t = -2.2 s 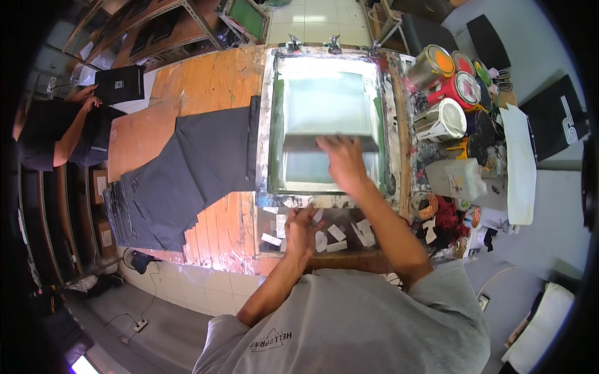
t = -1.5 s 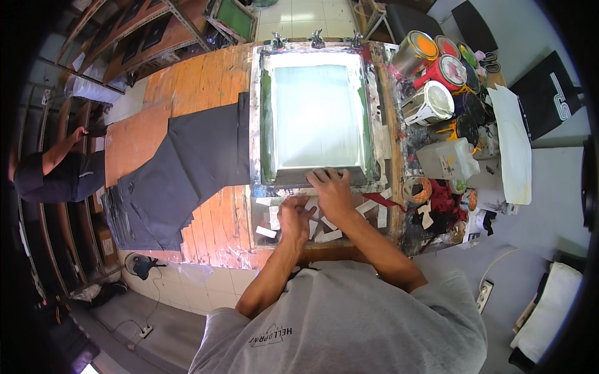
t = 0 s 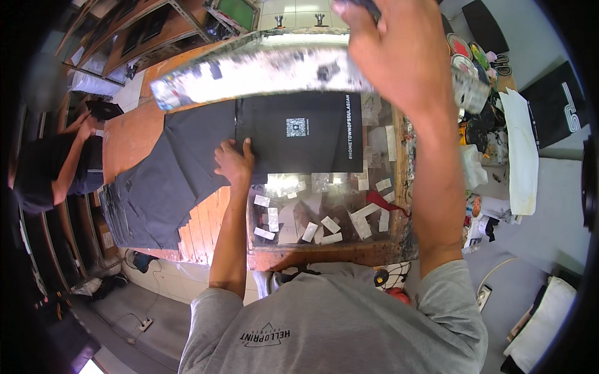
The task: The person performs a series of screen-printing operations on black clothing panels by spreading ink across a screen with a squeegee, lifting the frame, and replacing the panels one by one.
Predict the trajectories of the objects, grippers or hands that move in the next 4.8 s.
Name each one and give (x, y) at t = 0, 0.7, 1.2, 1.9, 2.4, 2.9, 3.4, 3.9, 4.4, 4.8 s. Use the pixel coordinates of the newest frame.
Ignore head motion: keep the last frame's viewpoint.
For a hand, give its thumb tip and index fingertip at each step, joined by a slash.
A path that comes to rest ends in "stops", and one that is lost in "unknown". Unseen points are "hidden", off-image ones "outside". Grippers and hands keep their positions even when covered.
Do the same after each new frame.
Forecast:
dark squeegee: (360, 7) outside hidden hidden hidden (317, 123) (320, 60) (320, 175) (321, 181) (317, 106)
hinged screen-printing frame: (309, 65) (312, 5) (310, 16) (292, 26) (285, 25) (325, 102) (317, 112) stops
black panel: (298, 132) (181, 142) (128, 85) (128, 85) (128, 85) (128, 85) (128, 85) hidden hidden hidden
black panel: (199, 150) (199, 150) (251, 130) (300, 126) (299, 126) (271, 128) (240, 130) stops
left hand: (239, 139)/(234, 145) (143, 161)/(131, 161) (311, 156)/(308, 135) (325, 164)/(323, 141) (324, 167)/(323, 145) (291, 206)/(279, 175) (296, 196)/(299, 197) (301, 198)/(298, 197) (296, 198)/(296, 193) (292, 201)/(295, 201)
right hand: outside outside outside outside outside (343, 150)/(324, 119) (328, 69)/(314, 57) (327, 186)/(312, 170) (321, 194)/(311, 178) (321, 115)/(306, 103)

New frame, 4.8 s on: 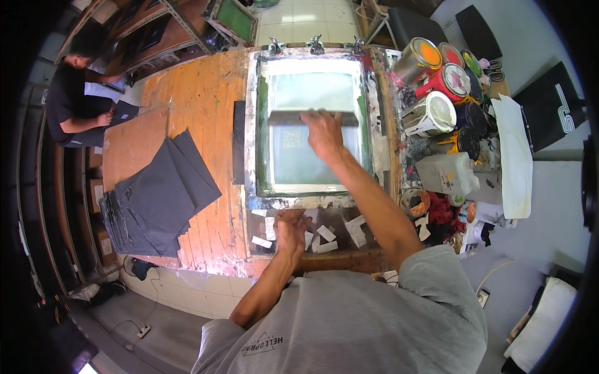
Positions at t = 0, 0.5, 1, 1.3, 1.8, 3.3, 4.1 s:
dark squeegee: (313, 119) (316, 175) (277, 50) hidden hidden hidden hidden
hinged screen-printing frame: (313, 126) (313, 126) (308, 99) (310, 37) (333, 19) (309, 28) (280, 40)
black panel: (238, 142) (238, 142) (296, 160) (292, 140) (202, 143) (136, 74) (136, 74)
black panel: (182, 178) (182, 178) (182, 178) (182, 178) (182, 178) (233, 157) (295, 140)
left hand: (289, 210)/(292, 211) (288, 213)/(289, 211) (233, 146)/(244, 147) (239, 150)/(227, 152) (153, 155)/(140, 157) (281, 163)/(272, 145) (320, 177)/(320, 156)
right hand: (317, 127)/(302, 116) (322, 188)/(305, 171) (327, 72)/(306, 39) outside outside outside outside

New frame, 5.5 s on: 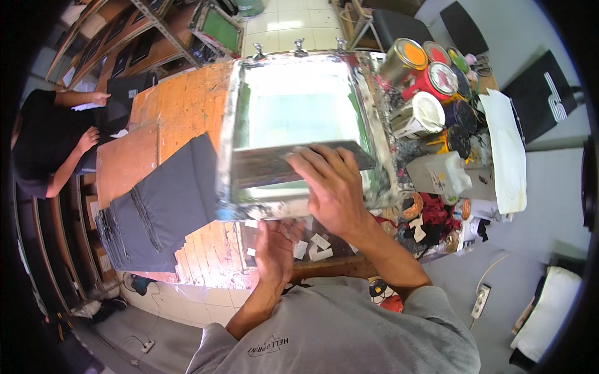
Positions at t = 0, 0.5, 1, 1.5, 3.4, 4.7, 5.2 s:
hinged screen-printing frame: (304, 131) (298, 133) (301, 136) (301, 133) (273, 45) (285, 36) (285, 39)
black panel: hidden (229, 156) (229, 156) (229, 156) (261, 151) (111, 84) (111, 84)
black panel: (180, 187) (180, 187) (180, 187) (180, 187) (180, 187) (205, 190) (200, 196)
left hand: (265, 220)/(267, 203) (284, 218)/(288, 216) (287, 217)/(285, 216) (284, 219)/(285, 214) (205, 162)/(199, 168) (216, 163)/(212, 153) (253, 200)/(244, 198)
right hand: (315, 173)/(294, 150) (299, 95)/(285, 84) (311, 209)/(297, 193) (310, 204)/(296, 190) outside outside outside

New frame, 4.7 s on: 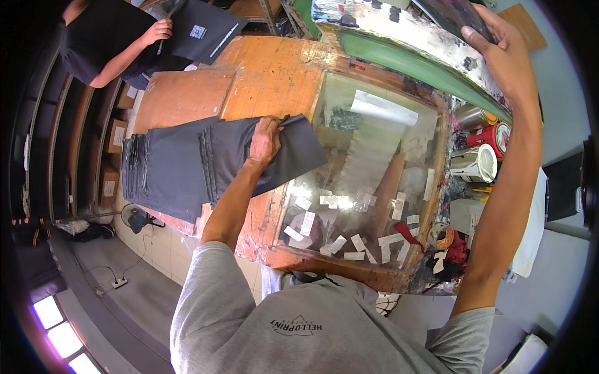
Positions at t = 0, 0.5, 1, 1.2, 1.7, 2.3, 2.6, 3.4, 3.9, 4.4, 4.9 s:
dark squeegee: (454, 17) (471, 28) (452, 27) (451, 33) (447, 23) (440, 9) (444, 10) (401, 156) (393, 92) (367, 196) (363, 197)
hinged screen-printing frame: (416, 51) (419, 54) (408, 51) (403, 55) (402, 64) (387, 58) (389, 58) (400, 136) (377, 138) stops
black panel: (262, 154) (259, 158) (231, 145) (243, 140) (352, 140) (351, 146) (350, 145) (323, 137) (303, 131) stops
left hand: (281, 133)/(280, 122) (306, 181)/(298, 176) (253, 155)/(254, 152) (282, 160)/(278, 152) (380, 175)/(384, 156) (364, 189)/(370, 169) (364, 189)/(371, 169) (335, 212)/(337, 190) (333, 208)/(333, 207) (337, 209)/(332, 209) (331, 210)/(331, 205)
right hand: (461, 29)/(457, 4) (465, 33)/(457, 14) (464, 46)/(459, 23) (457, 43)/(451, 24) (470, 39)/(453, 22) (480, 44)/(463, 27) (480, 46)/(463, 29) (404, 176)/(402, 151) (394, 101)/(386, 87) (368, 210)/(360, 191) (362, 210)/(357, 192)

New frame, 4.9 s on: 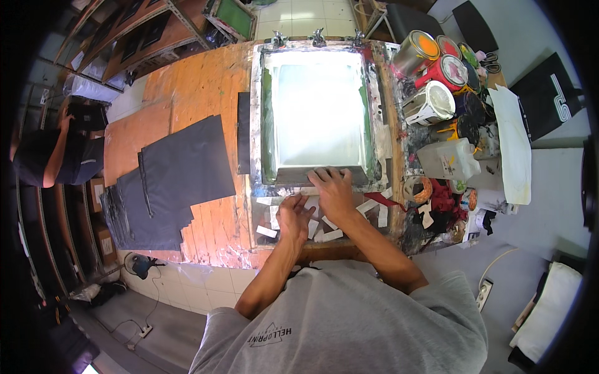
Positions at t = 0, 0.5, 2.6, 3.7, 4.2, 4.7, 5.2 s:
dark squeegee: (320, 176) (315, 83) hidden hidden hidden hidden (295, 12)
hinged screen-printing frame: (317, 117) (317, 117) hidden (306, 23) (292, 30) (283, 28) (315, 84)
black panel: (187, 164) (187, 164) (207, 175) (272, 129) (295, 128) (295, 131) (243, 132)
left hand: (296, 197)/(296, 193) (290, 199)/(295, 198) (226, 185)/(220, 185) (325, 156)/(322, 136) (325, 160)/(324, 138) (324, 166)/(324, 144) (315, 171)/(302, 145)
right hand: (324, 188)/(312, 172) (319, 89)/(306, 79) unknown

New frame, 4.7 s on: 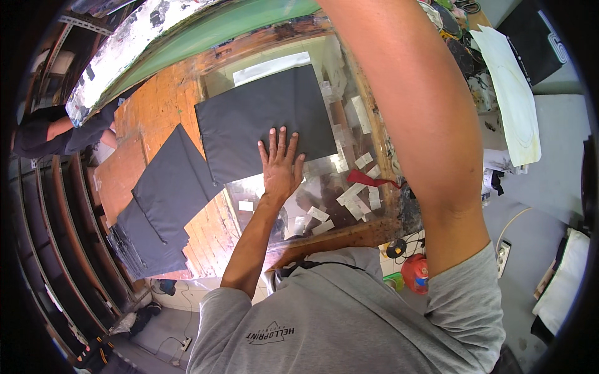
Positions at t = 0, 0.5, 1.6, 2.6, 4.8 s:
dark squeegee: hidden (170, 30) (293, 171) (270, 74) outside
hinged screen-printing frame: (197, 36) (254, 80) (279, 106) (279, 109) outside
black panel: (266, 124) (208, 144) stops
left hand: (300, 156)/(294, 134) (281, 172)/(261, 147) (280, 194)/(278, 197) (280, 199)/(276, 198) (214, 171)/(203, 159)
right hand: outside (239, 38)/(206, 11) (303, 180)/(283, 165) (278, 84)/(261, 77) outside

